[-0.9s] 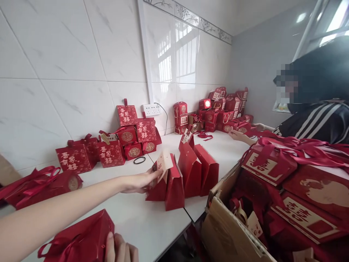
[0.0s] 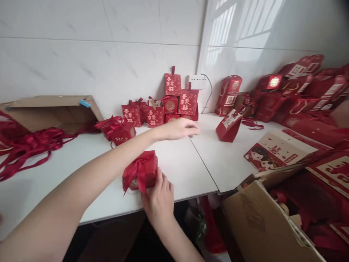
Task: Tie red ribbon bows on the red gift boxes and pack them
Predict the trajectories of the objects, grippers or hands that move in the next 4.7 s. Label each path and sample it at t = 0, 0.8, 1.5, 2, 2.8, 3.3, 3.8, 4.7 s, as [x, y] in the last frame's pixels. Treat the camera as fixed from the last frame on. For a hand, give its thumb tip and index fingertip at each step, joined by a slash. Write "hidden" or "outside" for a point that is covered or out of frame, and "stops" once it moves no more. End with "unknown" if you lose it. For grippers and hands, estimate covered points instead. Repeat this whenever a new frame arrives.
red gift box with ribbon bow: [142, 172] [147, 188] [148, 188] [149, 188] [145, 191] [145, 192] [148, 191] [148, 194]
left hand: [200, 134]/[200, 136] [135, 175]/[138, 174] [133, 172]/[134, 171] [134, 173]/[135, 173] [148, 179]/[148, 182] [150, 181]/[150, 184] [135, 173]/[135, 169] [132, 174]/[127, 189]
right hand: [145, 189]/[158, 168] [181, 184]/[174, 176] [163, 172]/[171, 185] [168, 177]/[170, 185] [143, 211]/[131, 214] [136, 223]/[124, 228] [162, 165]/[172, 180] [163, 191]/[168, 171]

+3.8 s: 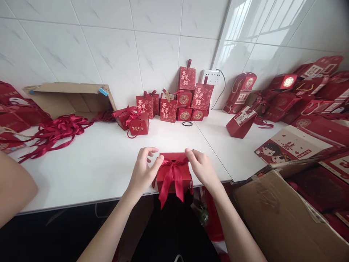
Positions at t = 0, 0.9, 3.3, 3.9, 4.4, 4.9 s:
left hand: [162, 155]/[159, 153] [158, 156]/[153, 170] unknown
right hand: [185, 150]/[194, 164] [189, 172]/[189, 156] unknown

